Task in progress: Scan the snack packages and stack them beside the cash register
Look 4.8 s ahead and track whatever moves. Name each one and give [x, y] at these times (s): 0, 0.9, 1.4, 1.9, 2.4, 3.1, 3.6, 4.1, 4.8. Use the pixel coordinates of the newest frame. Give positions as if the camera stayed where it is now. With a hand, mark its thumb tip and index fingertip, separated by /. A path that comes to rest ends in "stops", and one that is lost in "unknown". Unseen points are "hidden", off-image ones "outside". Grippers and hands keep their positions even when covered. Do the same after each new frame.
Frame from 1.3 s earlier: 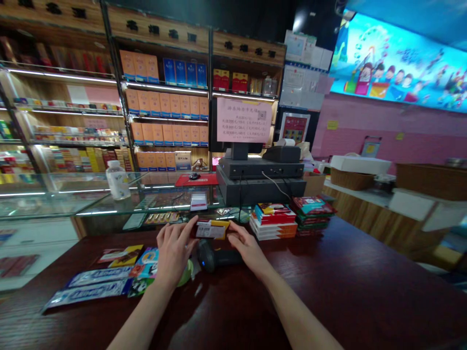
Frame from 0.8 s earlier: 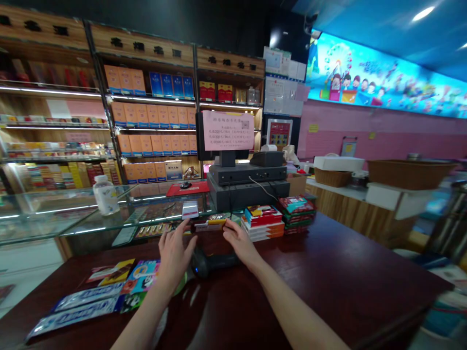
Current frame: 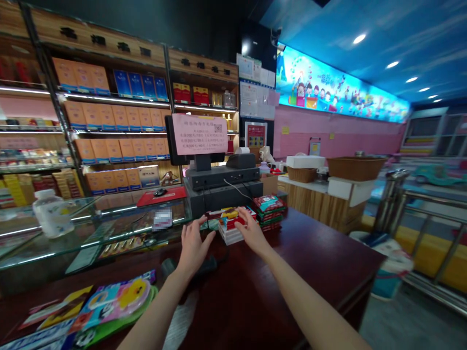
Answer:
red and yellow snack package: [223, 215] [238, 210] stops
left hand: [210, 233]/[206, 221] [232, 229]/[228, 216] [232, 229]/[228, 216] [231, 231]/[227, 216] [220, 236]/[218, 222] [152, 255]/[151, 244] [71, 286]/[79, 278] [15, 317]/[19, 312] [10, 321]/[15, 318]
right hand: [236, 223]/[237, 208] [247, 222]/[249, 204] [246, 223]/[248, 204] [246, 224]/[249, 205] [245, 228]/[248, 209] [192, 249]/[192, 227] [133, 270]/[136, 248] [89, 291]/[92, 276] [73, 313]/[80, 288]

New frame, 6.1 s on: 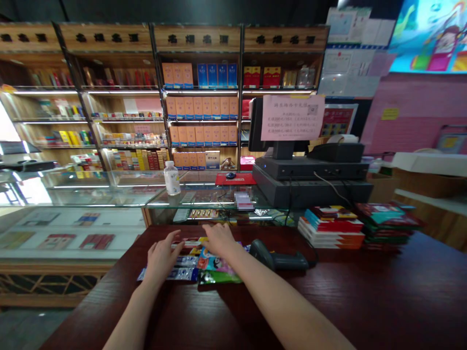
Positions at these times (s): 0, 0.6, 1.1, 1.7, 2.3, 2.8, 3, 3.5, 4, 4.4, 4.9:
red and yellow snack package: [191, 244] [192, 240] [217, 224] [268, 226] [285, 228] [285, 233] [285, 235] [284, 231] [278, 228] [278, 231] [275, 232]
right hand: [204, 242]/[203, 229] [201, 250]/[199, 226] [227, 237]/[226, 209] [278, 239]/[277, 211] [296, 240]/[297, 213] [296, 244]/[299, 217] [295, 246]/[297, 218] [299, 242]/[296, 220] [299, 232]/[293, 231] [299, 232]/[292, 234] [295, 233]/[286, 230]

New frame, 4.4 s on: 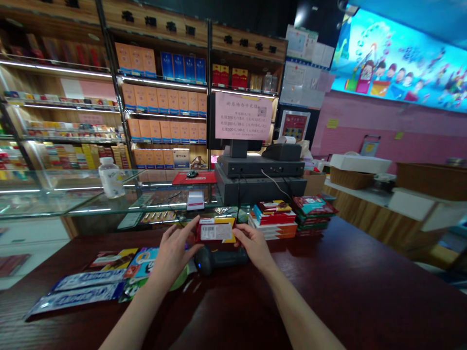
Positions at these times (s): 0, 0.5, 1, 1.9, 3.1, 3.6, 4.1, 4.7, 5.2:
red and yellow snack package: [217, 230] [214, 232] [196, 221] [189, 223] [198, 223] [214, 232] [217, 234] [221, 223] [243, 218]
black handheld barcode scanner: [215, 260] [215, 260] [215, 260] [214, 245] [211, 262] [218, 262] stops
left hand: [198, 243]/[198, 217] [196, 244]/[199, 219] [181, 235]/[180, 217] [175, 236]/[175, 217] [182, 234]/[181, 217] [194, 242]/[199, 225] [196, 242]/[201, 222] [201, 234]/[199, 214] [231, 227]/[227, 214]
right hand: [233, 230]/[230, 231] [232, 231]/[228, 228] [226, 278]/[217, 240] [229, 260]/[222, 223] [223, 266]/[219, 232] [234, 231]/[233, 220] [233, 233]/[231, 228] [238, 223]/[235, 219] [260, 221]/[256, 214]

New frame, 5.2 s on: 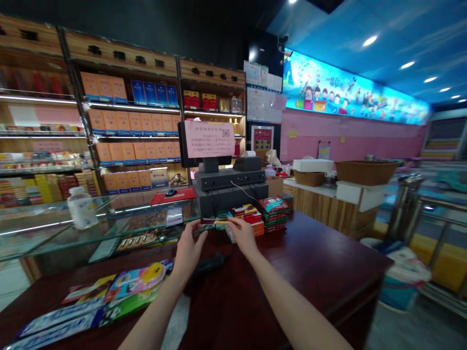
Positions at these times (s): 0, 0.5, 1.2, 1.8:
red and yellow snack package: [215, 224] [237, 210] [245, 206] [245, 209]
left hand: [204, 233]/[200, 223] [223, 218]/[222, 215] [233, 213]/[234, 212] [234, 216]/[235, 214]
right hand: [229, 224]/[227, 219] [250, 217]/[250, 206] [259, 211]/[256, 200] [259, 214]/[254, 201]

